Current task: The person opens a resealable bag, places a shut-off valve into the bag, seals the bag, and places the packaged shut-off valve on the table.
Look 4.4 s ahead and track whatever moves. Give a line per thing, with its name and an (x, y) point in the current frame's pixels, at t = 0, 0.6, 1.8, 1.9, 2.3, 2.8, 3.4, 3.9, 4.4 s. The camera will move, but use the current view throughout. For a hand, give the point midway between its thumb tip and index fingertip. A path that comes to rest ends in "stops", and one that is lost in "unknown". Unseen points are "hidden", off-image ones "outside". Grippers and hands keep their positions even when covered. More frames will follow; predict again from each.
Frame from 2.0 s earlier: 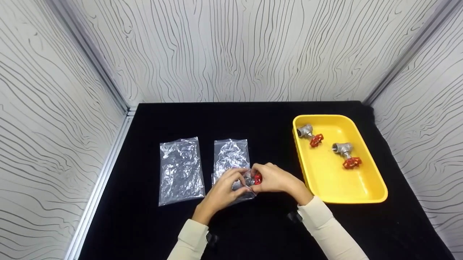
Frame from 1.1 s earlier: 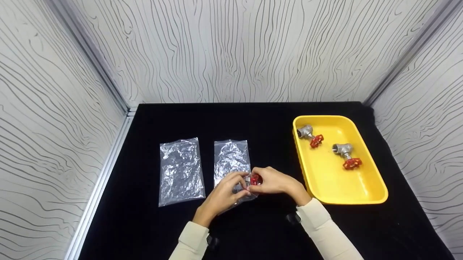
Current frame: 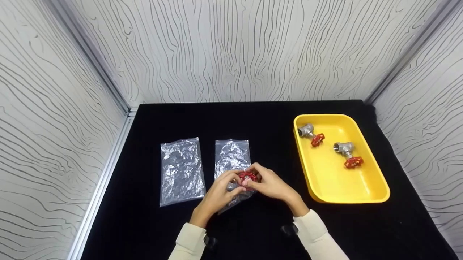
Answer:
metal shut-off valve with red handwheel: (245, 181) (245, 183) (245, 183) (245, 182) (245, 183) (245, 183) (246, 186) (245, 188) (243, 193)
left hand: (249, 192) (247, 180) (248, 179) (248, 179) (249, 180) (247, 182) (239, 181) (236, 182) (235, 180)
right hand: (250, 185) (249, 188) (255, 193) (255, 194) (257, 193) (258, 191) (260, 188) (261, 184) (266, 179)

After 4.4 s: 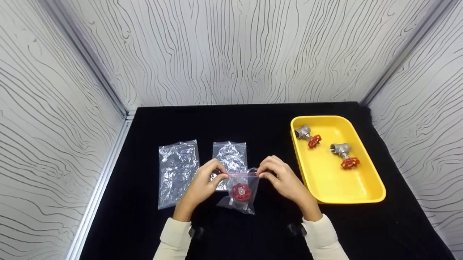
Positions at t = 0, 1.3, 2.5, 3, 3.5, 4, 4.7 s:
metal shut-off valve with red handwheel: (241, 194) (250, 190) stops
clear resealable plastic bag: (239, 193) (248, 186) (246, 186) (245, 189) stops
left hand: (233, 181) (242, 184) (241, 180) (241, 184) (239, 185) stops
right hand: (263, 180) (273, 178) (262, 186) (252, 185) (248, 184) (244, 182) (240, 180)

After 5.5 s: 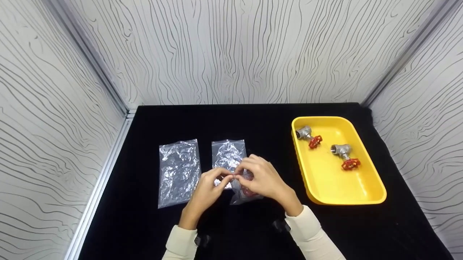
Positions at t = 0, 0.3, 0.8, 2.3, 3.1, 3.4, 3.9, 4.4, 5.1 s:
left hand: (238, 182) (238, 183) (239, 185) (244, 187) (245, 187) (246, 186) stops
right hand: (242, 181) (243, 182) (244, 183) (250, 185) (253, 185) stops

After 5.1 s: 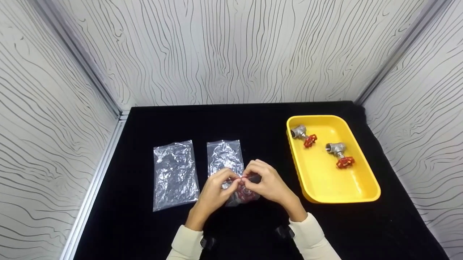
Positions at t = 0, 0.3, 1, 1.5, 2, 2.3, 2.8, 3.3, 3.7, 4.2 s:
right hand: (250, 186) (250, 186) (251, 184) (252, 185) (254, 183) (255, 182) (257, 180) (258, 179) (260, 177) (255, 182)

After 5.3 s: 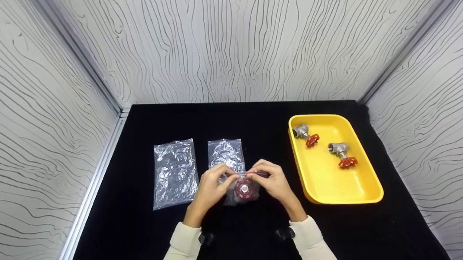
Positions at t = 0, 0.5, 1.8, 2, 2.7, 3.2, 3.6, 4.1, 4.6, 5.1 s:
metal shut-off valve with red handwheel: (245, 190) (244, 189) (244, 189) (245, 190) (245, 191) (244, 191) (245, 192) (249, 185) (259, 178) (265, 173)
clear resealable plastic bag: (242, 188) (242, 186) (242, 185) (243, 185) (244, 186) (243, 186) (244, 187) (249, 178) (258, 170) (263, 166)
left hand: (243, 183) (238, 182) (245, 198) (246, 196) (245, 195) (246, 197) (245, 198) (249, 193) (260, 183) (267, 182)
right hand: (254, 181) (261, 176) (265, 176) (265, 176) (255, 199) (252, 198) (252, 200) (256, 196) (268, 189) (274, 185)

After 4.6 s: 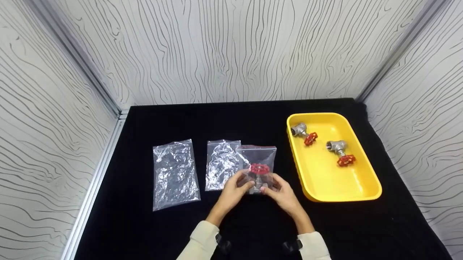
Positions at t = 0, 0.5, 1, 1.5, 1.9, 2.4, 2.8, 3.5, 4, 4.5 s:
metal shut-off valve with red handwheel: (258, 177) (264, 172) (267, 169) (269, 166) stops
clear resealable plastic bag: (257, 169) (262, 165) (265, 162) (269, 161) stops
left hand: (259, 183) (266, 181) (266, 175) (269, 175) (268, 176) (267, 176) (261, 176) (243, 178) (225, 174) (215, 171)
right hand: (267, 188) (273, 184) (276, 180) (280, 177) (280, 177) (280, 179) (283, 179) (278, 178) (262, 176) (250, 172)

